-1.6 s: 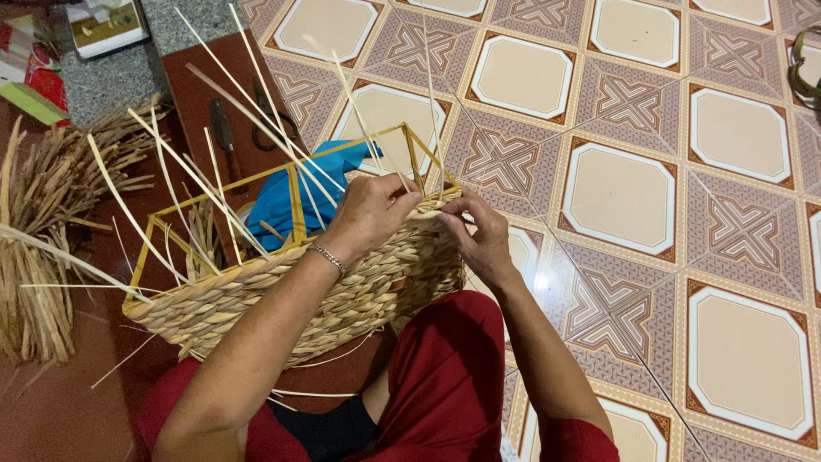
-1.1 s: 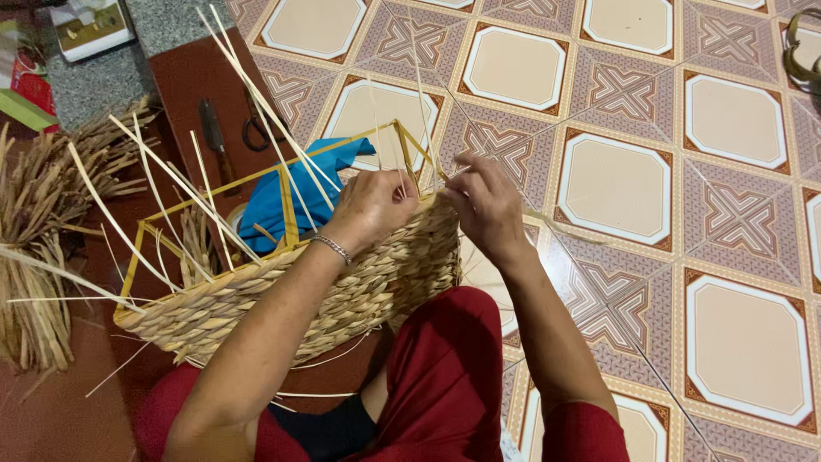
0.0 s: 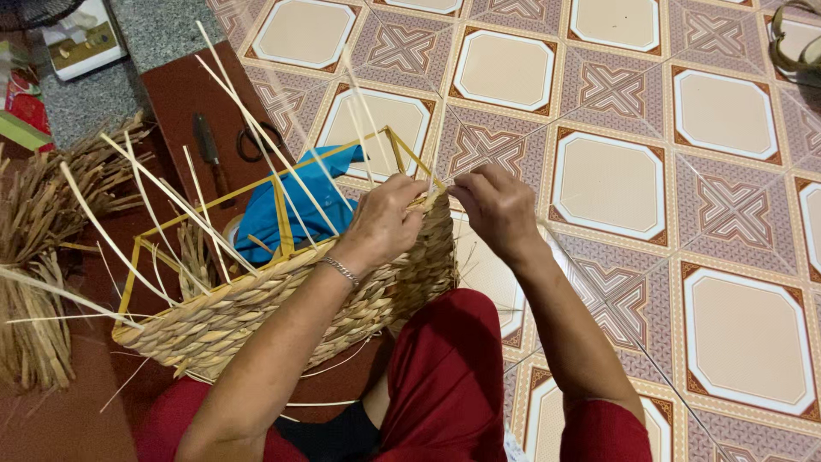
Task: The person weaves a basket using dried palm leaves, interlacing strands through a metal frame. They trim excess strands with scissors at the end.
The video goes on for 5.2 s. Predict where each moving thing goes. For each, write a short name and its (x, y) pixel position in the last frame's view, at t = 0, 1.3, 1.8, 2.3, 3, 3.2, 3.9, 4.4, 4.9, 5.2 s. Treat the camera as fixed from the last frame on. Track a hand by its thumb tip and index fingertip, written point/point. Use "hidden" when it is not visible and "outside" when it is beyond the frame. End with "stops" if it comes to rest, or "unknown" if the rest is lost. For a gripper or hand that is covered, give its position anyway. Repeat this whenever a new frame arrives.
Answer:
dried palm leaf strand: (513, 250) (488, 252) (499, 254) (528, 204) (527, 212) (512, 199) (475, 184) (479, 201) (476, 218) (477, 208)
left hand: (414, 208)/(426, 186) (414, 196)/(409, 196) (424, 202)/(413, 196) (429, 206)/(417, 204) (423, 196)/(414, 204) (424, 194)/(414, 203) (425, 212)/(414, 210) (423, 199)/(415, 203) (423, 203)/(420, 204) (425, 207)/(422, 205)
right hand: (449, 187)/(457, 183) (443, 205)/(452, 210) (449, 208)/(449, 209) (478, 201)/(480, 197) (568, 190)/(543, 171) (527, 188)/(516, 177) (459, 180)/(453, 181) (440, 203)/(441, 193) stops

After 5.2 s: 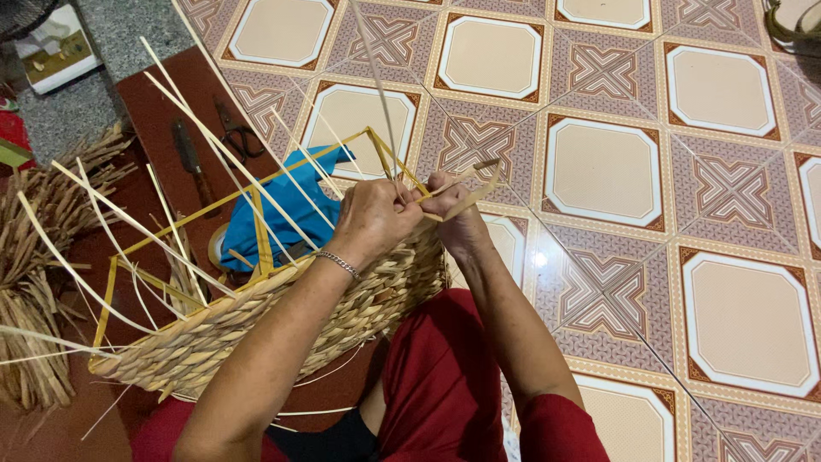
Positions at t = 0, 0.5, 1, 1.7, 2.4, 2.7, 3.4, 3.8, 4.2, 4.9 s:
dried palm leaf strand: (467, 203) (468, 234) hidden hidden (349, 277) (376, 94) (314, 116) (313, 160) (435, 328) (504, 189)
left hand: (413, 205)/(410, 203) (415, 217)/(402, 212) (418, 214)/(409, 209) (413, 220)/(408, 204) (410, 211)/(411, 197) (417, 205)/(416, 197) (414, 196)/(408, 205) (412, 222)/(405, 185) (411, 221)/(405, 212) (396, 221)/(395, 187)
right hand: (425, 201)/(432, 187) (435, 215)/(446, 219) (423, 218)/(423, 207) (435, 205)/(437, 210) (320, 346)/(323, 349) (430, 224)/(447, 199) (436, 209)/(429, 189) (419, 210)/(421, 193) (423, 221)/(426, 215) (461, 193)/(453, 193)

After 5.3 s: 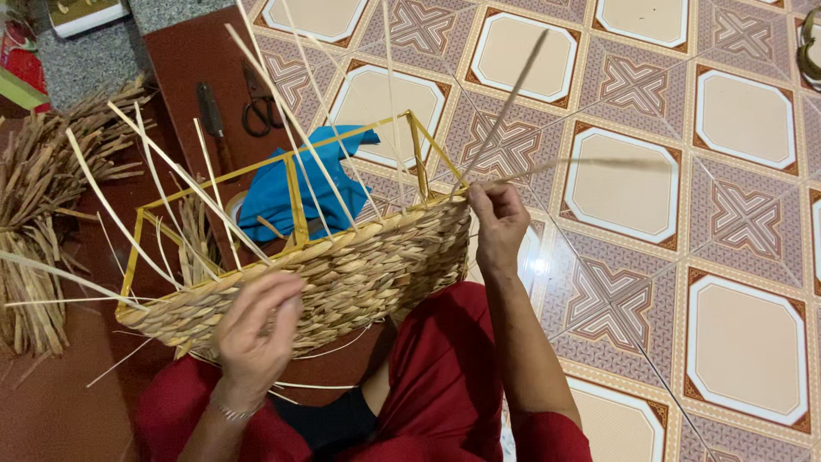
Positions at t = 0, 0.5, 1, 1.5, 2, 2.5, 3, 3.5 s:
woven basket on yellow metal frame: (308, 267) (313, 265) (315, 256) (320, 232) (308, 232) (312, 226) (315, 222) (312, 194)
dried palm leaf strand: (564, 162) (552, 128) (551, 152) (532, 115) (514, 105) (499, 104) (489, 95) (463, 61)
left hand: (294, 294)/(297, 281) (148, 325)/(126, 321) (160, 301)/(180, 293) (141, 242)/(181, 231) (114, 237)/(156, 219) (125, 223)/(163, 217) (139, 236)/(164, 235) (200, 242)/(182, 219)
right hand: (477, 191)/(477, 189) (478, 172)/(478, 176) (460, 178)/(471, 154) (450, 144)/(462, 121) (440, 133)/(449, 123) (479, 186)/(502, 170) (445, 199)/(435, 205) (438, 163)/(427, 162)

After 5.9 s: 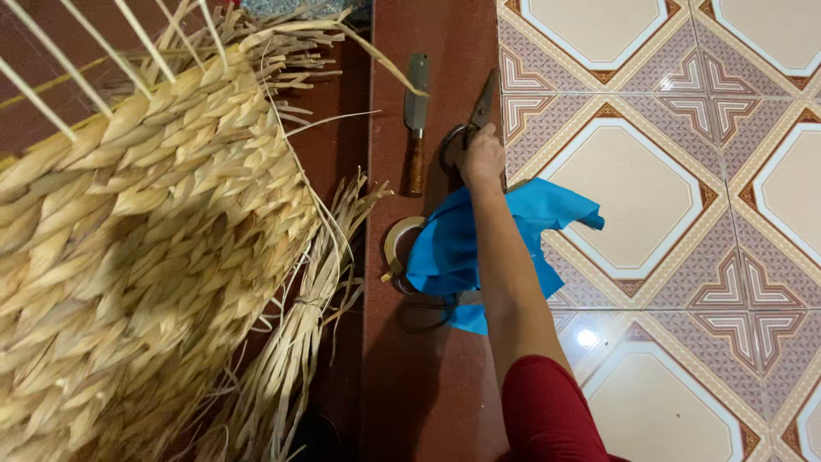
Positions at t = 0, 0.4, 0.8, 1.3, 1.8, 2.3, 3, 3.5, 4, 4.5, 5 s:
woven basket on yellow metal frame: hidden (127, 213) (401, 245) (502, 321) (476, 330) (484, 316) (484, 319) (474, 296) (476, 294) (486, 299) (502, 308)
large black-handled scissors: (472, 128) (550, 167) (757, 354) (746, 375) (725, 376) (684, 389) (634, 430) (550, 392) (556, 388) (555, 439) outside
right hand: (458, 138)/(486, 121) (542, 196)/(543, 175) (686, 349)/(716, 309) (682, 349)/(717, 323) (662, 356)/(719, 317) (622, 365)/(706, 339) (599, 420)/(650, 401) (548, 413)/(571, 377) (551, 418)/(579, 385) outside/(582, 444) outside

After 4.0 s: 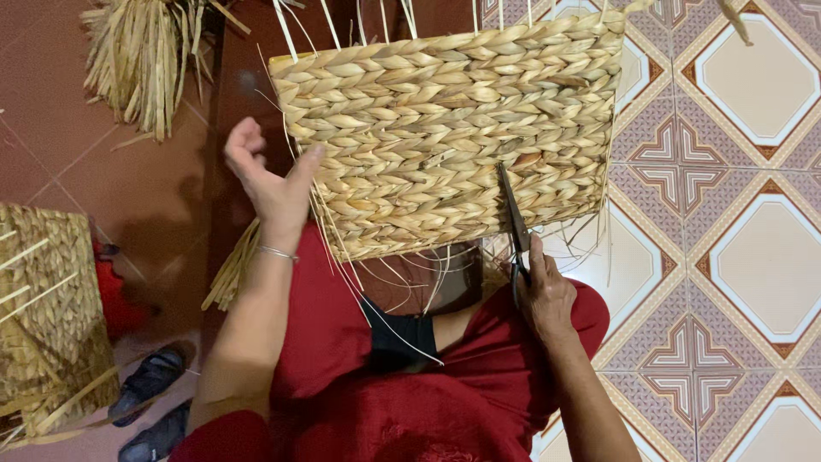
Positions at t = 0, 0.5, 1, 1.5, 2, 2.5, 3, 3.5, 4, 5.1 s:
woven basket on yellow metal frame: (452, 132) (460, 138) (473, 143) (472, 145) (474, 145) (475, 143) (478, 137) (463, 133) stops
large black-handled scissors: (518, 235) (512, 246) (513, 257) (520, 256) (527, 249) (530, 250) (525, 247) (526, 247) (527, 237) (506, 223)
left hand: (320, 148)/(274, 124) (343, 164)/(337, 140) (344, 161)/(348, 143) (345, 161)/(349, 142) (348, 160)/(353, 137) (352, 162)/(360, 143) (366, 170)/(370, 147) (353, 159)/(359, 141) stops
right hand: (515, 270)/(538, 234) (521, 294)/(532, 252) (523, 301)/(522, 257) (531, 303)/(530, 256) (581, 290)/(538, 250) (550, 290)/(538, 246) (535, 290)/(531, 239) (545, 283)/(534, 244) (540, 278)/(533, 233) (537, 264)/(518, 215)

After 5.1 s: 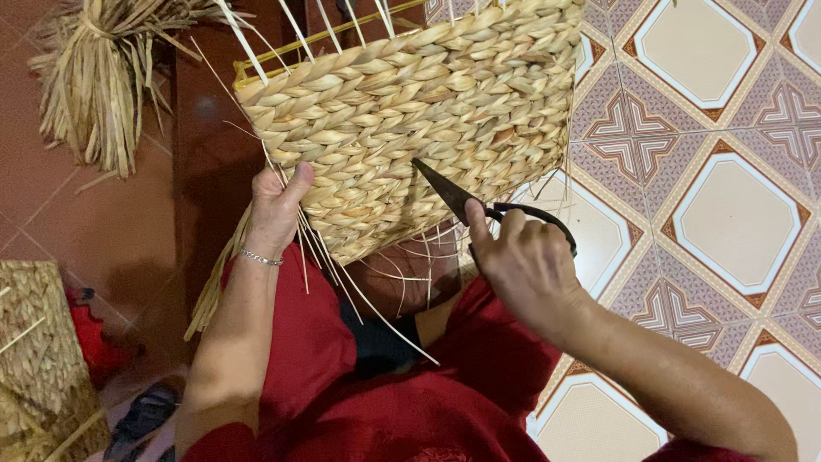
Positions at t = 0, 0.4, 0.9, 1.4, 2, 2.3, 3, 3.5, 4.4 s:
woven basket on yellow metal frame: (414, 126) (414, 123) (412, 121) (418, 125) (408, 121) (404, 141) (422, 155) (422, 161) (420, 162)
large black-handled scissors: (468, 210) (478, 210) (480, 209) (465, 208) (521, 221) (601, 198) (590, 203) (493, 207) (482, 203)
left hand: (309, 166)/(317, 151) (306, 163)/(316, 150) (304, 163)/(312, 146) (312, 168)/(318, 152) (291, 151)/(298, 134) (281, 143)/(294, 133) (315, 156)/(277, 129) (409, 176)/(407, 166) (410, 159)/(407, 160)
right hand: (503, 246)/(478, 201) (526, 235)/(485, 201) (507, 237)/(485, 197) (504, 242)/(473, 204) (535, 257)/(539, 214) (577, 212)/(603, 190) (569, 237)/(608, 205) (513, 245)/(515, 201) (497, 237)/(493, 190)

